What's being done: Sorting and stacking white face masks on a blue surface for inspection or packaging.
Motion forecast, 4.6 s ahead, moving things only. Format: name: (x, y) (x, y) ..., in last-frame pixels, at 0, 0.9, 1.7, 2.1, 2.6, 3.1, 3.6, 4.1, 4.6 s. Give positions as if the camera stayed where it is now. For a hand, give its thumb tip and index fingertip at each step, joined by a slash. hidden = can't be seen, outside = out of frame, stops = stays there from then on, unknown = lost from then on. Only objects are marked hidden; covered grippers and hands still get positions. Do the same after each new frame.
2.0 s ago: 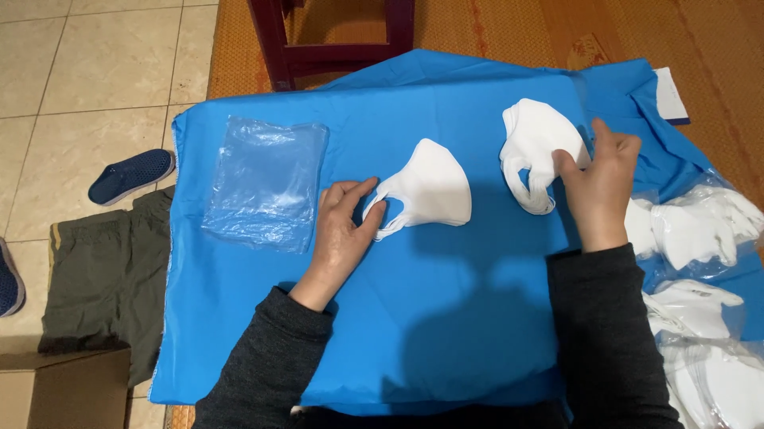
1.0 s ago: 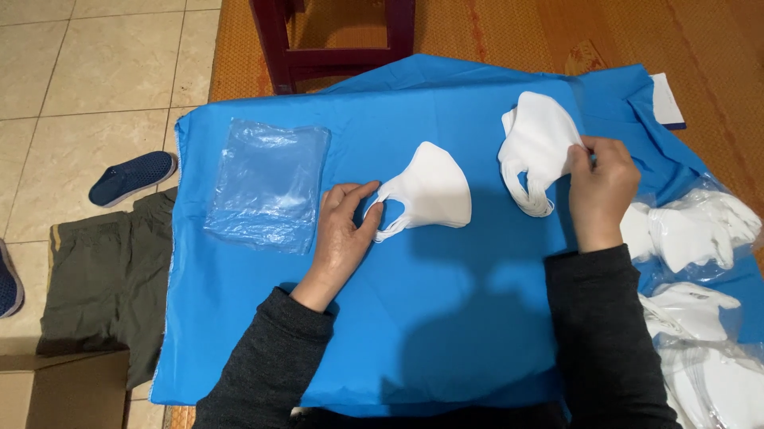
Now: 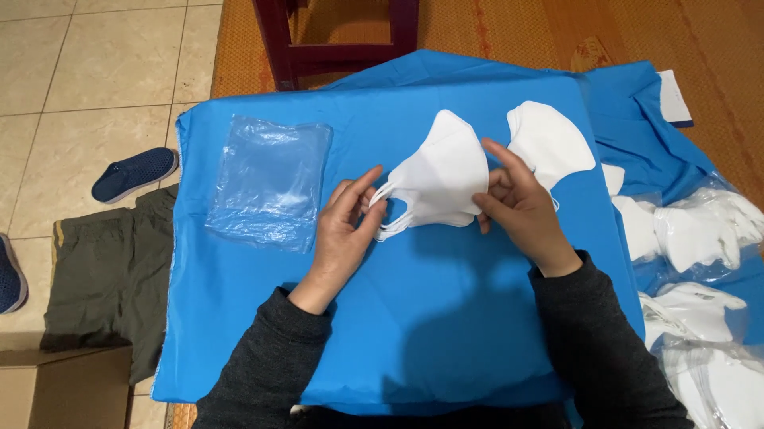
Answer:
white face mask: (444, 164) (433, 185) stops
white face mask: (550, 141) (550, 141) (550, 141) (550, 141) (546, 141) (546, 139) (547, 139) (510, 146) (448, 158)
left hand: (383, 204)/(377, 166) (382, 211)/(383, 187) (386, 208)/(380, 185) (385, 207)/(378, 181) (385, 206)/(378, 181) (386, 207)/(377, 180) (385, 207)/(376, 180) (397, 210)/(372, 159) (384, 208)/(371, 164)
right hand: (478, 198)/(489, 140) (473, 206)/(463, 177) (548, 150)/(546, 134) (563, 160)/(600, 128) (562, 161)/(586, 134) (561, 161)/(590, 131) (585, 149)/(589, 146) (551, 159)/(550, 160) (483, 188)/(488, 148)

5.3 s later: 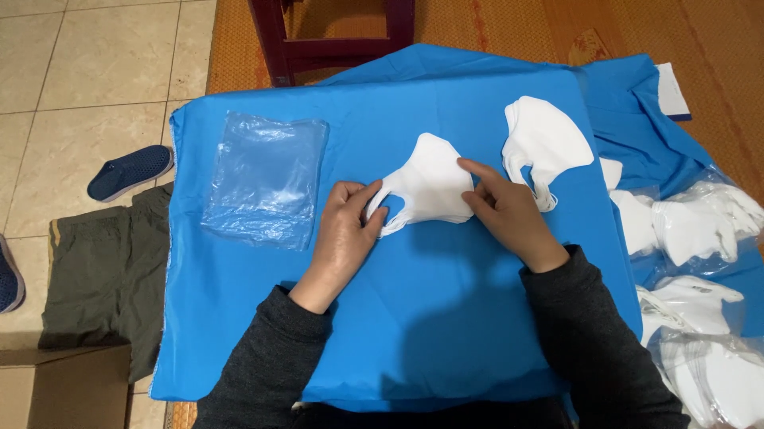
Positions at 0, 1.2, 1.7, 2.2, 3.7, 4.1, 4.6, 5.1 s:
white face mask: (547, 137) (546, 133) (546, 131) (548, 134) (435, 181) (433, 182) (436, 175) (436, 175)
right hand: (470, 195)/(461, 160) (553, 158)/(584, 126) (556, 158)/(587, 120) (581, 142)/(588, 137) (473, 198)/(463, 169) (470, 197)/(458, 177) (544, 149)/(544, 127) (558, 155)/(588, 126)

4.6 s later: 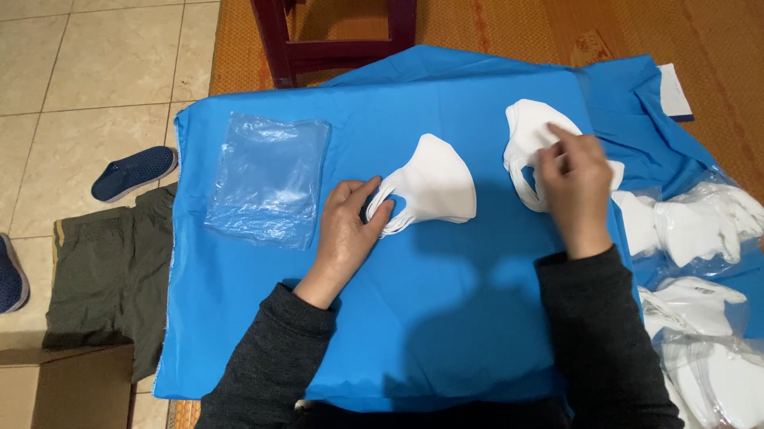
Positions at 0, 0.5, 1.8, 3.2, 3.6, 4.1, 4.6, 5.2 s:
white face mask: (537, 133) (546, 134) (470, 173) (436, 180) stops
white face mask: hidden hidden (548, 138) (548, 138) (548, 138) (543, 132) (544, 133) (551, 115)
left hand: (388, 203)/(380, 178) (388, 201)/(377, 173) (422, 236)/(375, 148) (385, 203)/(383, 179) (391, 202)/(378, 173) stops
right hand: (543, 150)/(543, 128) (557, 156)/(587, 127) (509, 176)/(509, 172) (477, 194)/(469, 171) (565, 147)/(581, 119) (555, 154)/(583, 121) (565, 154)/(586, 135) (581, 131)/(592, 133)

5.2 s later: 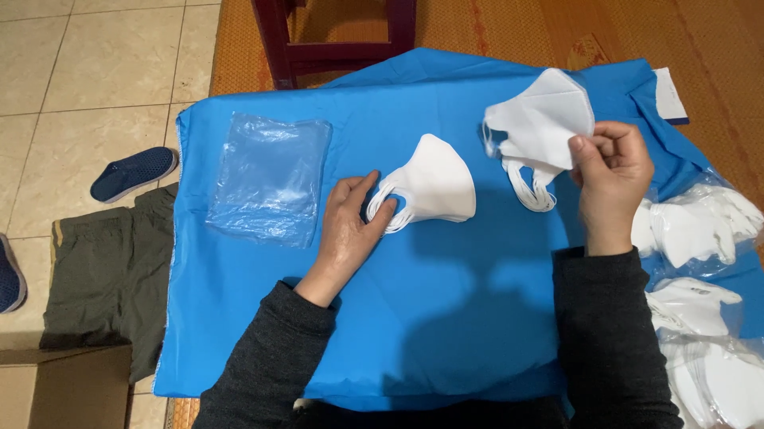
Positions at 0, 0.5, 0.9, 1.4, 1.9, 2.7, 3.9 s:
white face mask: (547, 119) (447, 170) (438, 174) (433, 181) stops
left hand: (391, 202)/(375, 171) (414, 223)/(388, 158) (384, 202)/(379, 171) (389, 207)/(379, 177) (375, 204)/(381, 182) (389, 201)/(377, 174) (387, 200)/(375, 173)
right hand: (577, 135)/(588, 137) (483, 188)/(491, 149) (473, 186)/(479, 145) (466, 195)/(459, 168) (467, 195)/(456, 174) (559, 149)/(585, 115) (550, 159)/(578, 121)

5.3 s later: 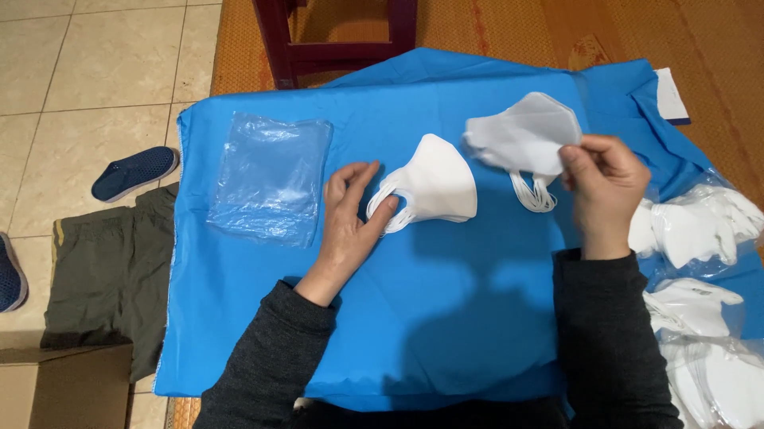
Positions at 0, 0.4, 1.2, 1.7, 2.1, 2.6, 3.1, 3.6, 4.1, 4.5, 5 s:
white face mask: (531, 135) (463, 162) (438, 181) (440, 185) (439, 181) (439, 181) (439, 181) (439, 181) (439, 181) (439, 181) hidden
white face mask: hidden (544, 141) (544, 141) (544, 141) (544, 141) (544, 141) (543, 140) (542, 140) (544, 121) (475, 171) (445, 172)
left hand: (391, 201)/(378, 167) (412, 219)/(385, 156) (384, 207)/(383, 179) (378, 204)/(384, 182) (386, 204)/(381, 180) (388, 202)/(380, 177) (388, 202)/(380, 176) (387, 202)/(379, 176) (389, 202)/(378, 173) (407, 245)/(386, 158) (388, 204)/(383, 172)
right hand: (566, 144)/(572, 141) (500, 178)/(498, 159) (475, 191)/(467, 162) (470, 192)/(458, 173) (531, 151)/(527, 138) (560, 155)/(593, 121) (560, 158)/(583, 125) (562, 158)/(582, 140) (577, 140)/(577, 136) (510, 181)/(511, 168) (481, 186)/(483, 145)

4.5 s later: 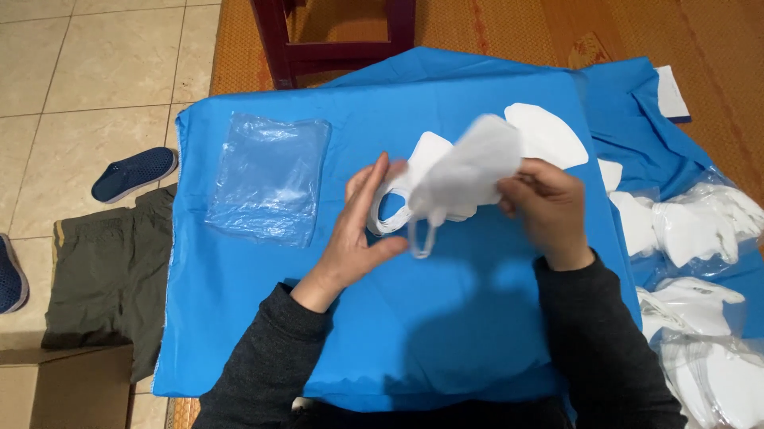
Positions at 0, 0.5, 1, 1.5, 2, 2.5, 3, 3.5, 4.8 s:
white face mask: (472, 168) (442, 169) (433, 178) stops
white face mask: (548, 136) (548, 136) (548, 136) (548, 136) (548, 136) (548, 136) (536, 141) (536, 142) (527, 147)
left hand: (404, 243)/(383, 156) (386, 202)/(381, 170) (384, 203)/(378, 174) (378, 203)/(382, 178) (391, 203)/(379, 175) stops
right hand: (508, 178)/(509, 166) (479, 184)/(481, 143) (473, 192)/(462, 168) (470, 194)/(458, 171) (564, 145)/(573, 120) (557, 155)/(584, 120) (556, 158)/(580, 121) (557, 159)/(581, 126) (573, 138)/(580, 138)

